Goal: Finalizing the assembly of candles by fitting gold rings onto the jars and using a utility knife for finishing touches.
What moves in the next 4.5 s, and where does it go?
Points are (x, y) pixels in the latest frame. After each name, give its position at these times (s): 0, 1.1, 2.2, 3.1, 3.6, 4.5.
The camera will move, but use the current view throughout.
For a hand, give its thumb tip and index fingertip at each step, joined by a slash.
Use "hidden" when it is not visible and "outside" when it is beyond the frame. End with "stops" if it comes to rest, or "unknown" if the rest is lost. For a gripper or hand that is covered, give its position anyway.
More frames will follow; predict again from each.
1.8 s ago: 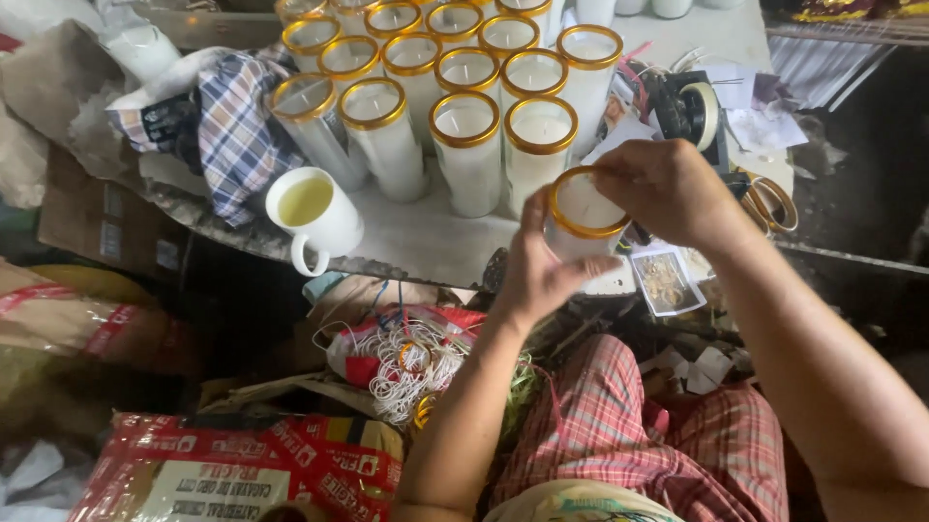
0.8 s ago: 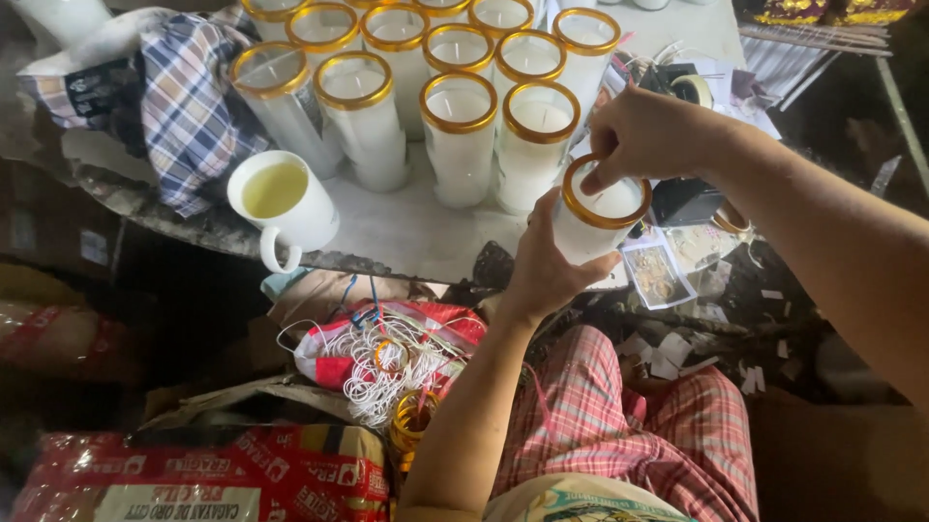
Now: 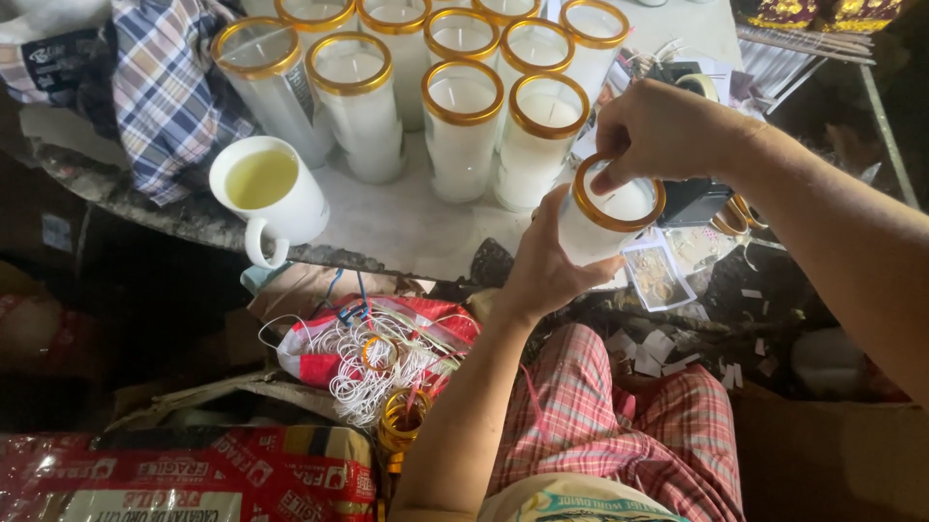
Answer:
left hand: (619, 264)/(584, 186) (620, 267)/(584, 188) (652, 223)/(586, 145) (639, 243)/(597, 131) (636, 226)/(601, 139) (648, 239)/(576, 147)
right hand: (595, 194)/(615, 171) (595, 198)/(629, 166) (653, 172)/(652, 169) (649, 222)/(663, 127) (621, 222)/(624, 143) (681, 264)/(730, 168)

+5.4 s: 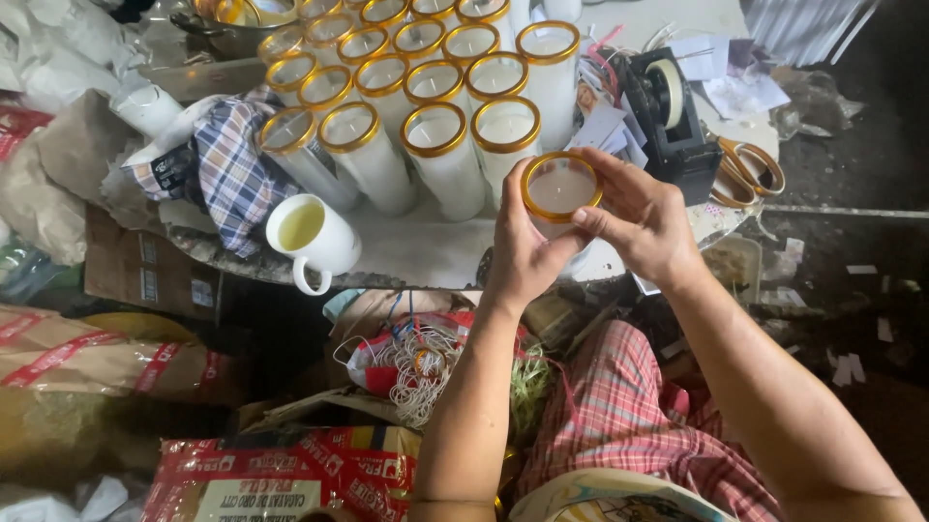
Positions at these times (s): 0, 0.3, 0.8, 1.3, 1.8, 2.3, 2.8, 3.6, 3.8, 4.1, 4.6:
white glass candle with gold rim: (560, 207) (562, 206) (557, 212) (557, 212) (557, 212) (557, 212) (557, 212) (561, 209) (562, 205) (560, 221) (527, 216)
strip of clear tape: hidden hidden (729, 105) (713, 136) (698, 164) (649, 235) (733, 265) hidden hidden hidden hidden
left hand: (597, 227)/(544, 159) (603, 232)/(539, 158) (695, 257)/(692, 253) (723, 231)/(743, 217) (732, 253)/(712, 211) (661, 251)/(661, 249) (476, 223)/(480, 213) (594, 231)/(507, 184) (604, 214)/(529, 174) (592, 245)/(542, 181) (564, 244)/(492, 169)
right hand: (569, 220)/(586, 150) (582, 229)/(599, 143) (695, 126)/(713, 97) (887, 380)/(889, 382) (705, 183)/(697, 158) (671, 248)/(641, 217) (737, 303)/(733, 259) (666, 352)/(675, 316) (688, 354)/(707, 310) (643, 154)/(651, 112) (602, 277)/(589, 224)

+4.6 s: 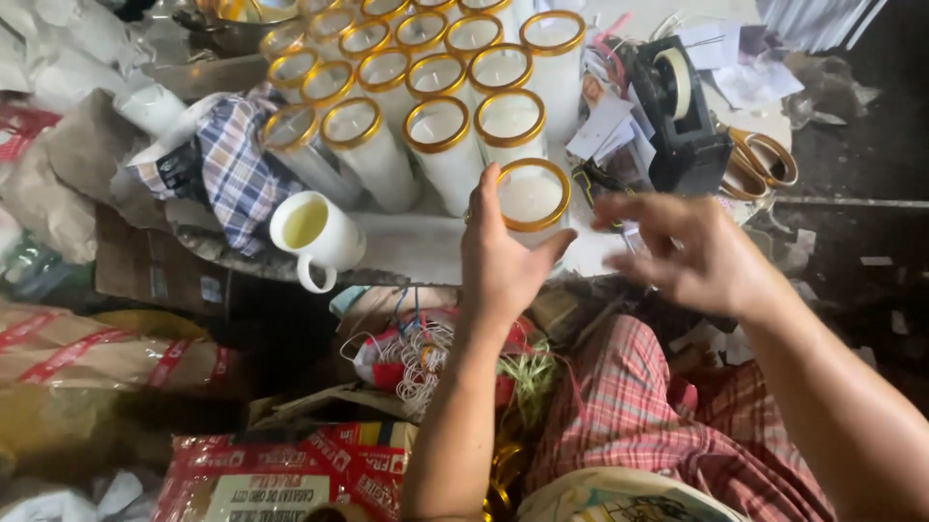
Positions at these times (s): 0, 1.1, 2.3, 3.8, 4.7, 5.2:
white glass candle with gold rim: (531, 210) (530, 213) (524, 211) (391, 178) hidden hidden
left hand: (569, 239)/(494, 163) (570, 237)/(492, 181) (565, 222)/(502, 174) (435, 185)/(346, 188) outside outside
right hand: (608, 273)/(594, 218) (581, 263)/(579, 265) (554, 201)/(550, 160) (717, 292)/(726, 240) (748, 167)/(769, 129) (735, 163)/(768, 125)

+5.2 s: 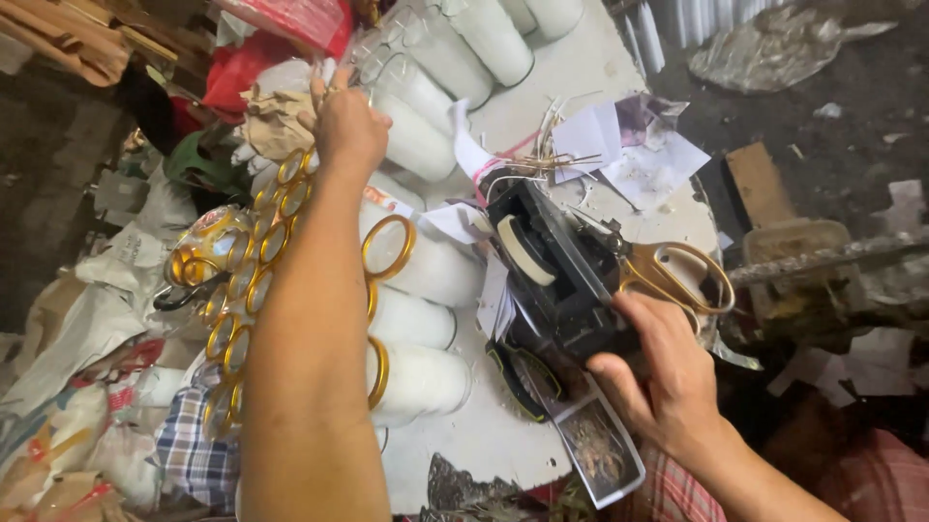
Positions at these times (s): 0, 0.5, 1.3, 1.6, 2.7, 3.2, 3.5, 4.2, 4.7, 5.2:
plain white glass candle: (412, 139) (382, 355) (388, 513) (422, 472) outside outside outside outside outside outside
black and yellow cutting pliers: (523, 377) (523, 377) (523, 377) (514, 381) outside outside outside outside outside outside
left hand: (384, 119)/(368, 110) (296, 321)/(267, 324) outside (477, 500)/(377, 471) outside outside outside outside outside outside
right hand: (594, 365)/(622, 297) (624, 373)/(630, 332) (512, 434)/(504, 411) (515, 418)/(519, 378) outside outside outside outside outside outside

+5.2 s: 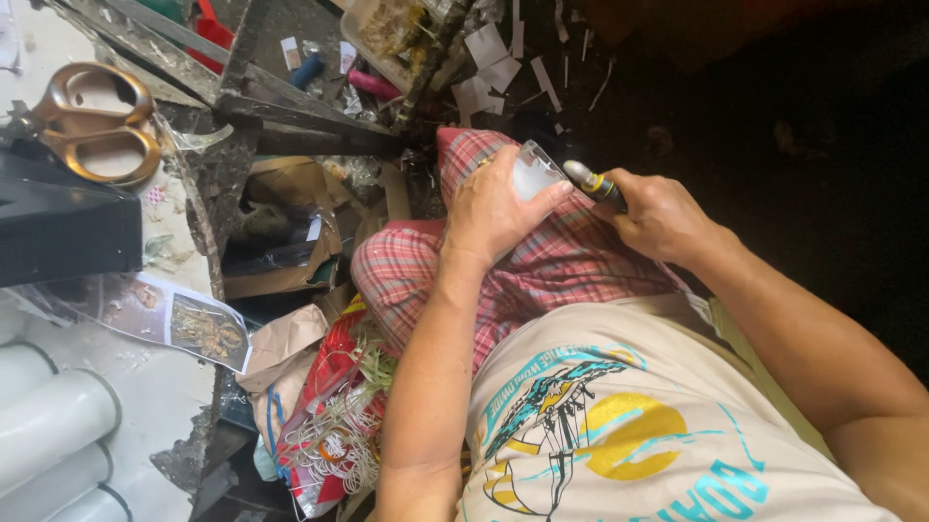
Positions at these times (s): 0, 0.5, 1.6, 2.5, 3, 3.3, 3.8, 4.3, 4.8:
plain white glass candle: (528, 177) (528, 179) (529, 180) (521, 199) (535, 187) (537, 182) (539, 194) (507, 201) (507, 208)
black and yellow cutting pliers: (599, 187) (597, 189) (599, 193) (640, 165) (617, 190) (604, 195) (612, 184) (619, 186) (594, 200)
left hand: (569, 189)/(525, 166) (569, 191)/(525, 166) (570, 189)/(524, 168) (553, 222)/(507, 161) (570, 192)/(520, 169) (575, 189)/(525, 166) (573, 208)/(526, 164) (523, 238)/(484, 163) (509, 202)/(486, 181)
right hand: (606, 215)/(601, 188) (598, 212)/(598, 179) (593, 217)/(588, 180) (634, 200)/(635, 178) (621, 219)/(612, 186) (605, 218)/(597, 183) (614, 216)/(608, 172) (621, 213)/(614, 171) (598, 154)/(604, 169)

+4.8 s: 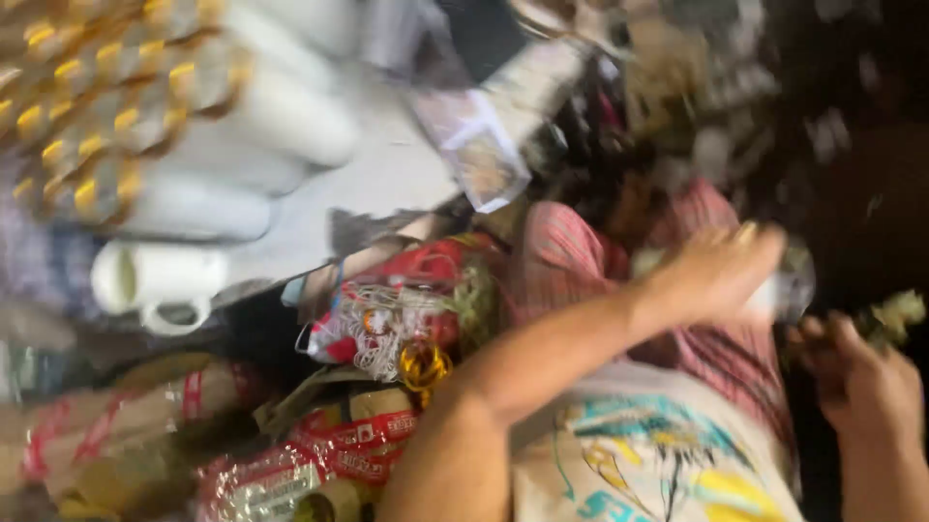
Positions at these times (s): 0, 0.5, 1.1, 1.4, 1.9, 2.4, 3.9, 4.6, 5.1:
plain white glass candle: (762, 286) (287, 289) (250, 240) (270, 213) (312, 264) (312, 264) (312, 264) (290, 260) (328, 291)
black and yellow cutting pliers: (803, 339) (468, 218) (335, 149) (300, 178) (307, 226) stops
gold ring: hidden hidden hidden hidden hidden hidden (418, 343) (494, 283) (347, 234)
left hand: (760, 284)/(764, 255) (364, 286)/(259, 276) (331, 259)/(220, 241) (345, 236)/(263, 219) (228, 388)/(201, 386) (419, 388)/(421, 394) outside (314, 312)/(282, 261) (316, 349)/(346, 291)
right hand: (831, 311)/(819, 325) (528, 249)/(521, 173) (379, 162)/(386, 123) (365, 184)/(348, 142) (576, 299)/(558, 287) (567, 308)/(559, 299) (455, 381)/(434, 363) (519, 329)/(505, 306) (376, 265)/(359, 272)

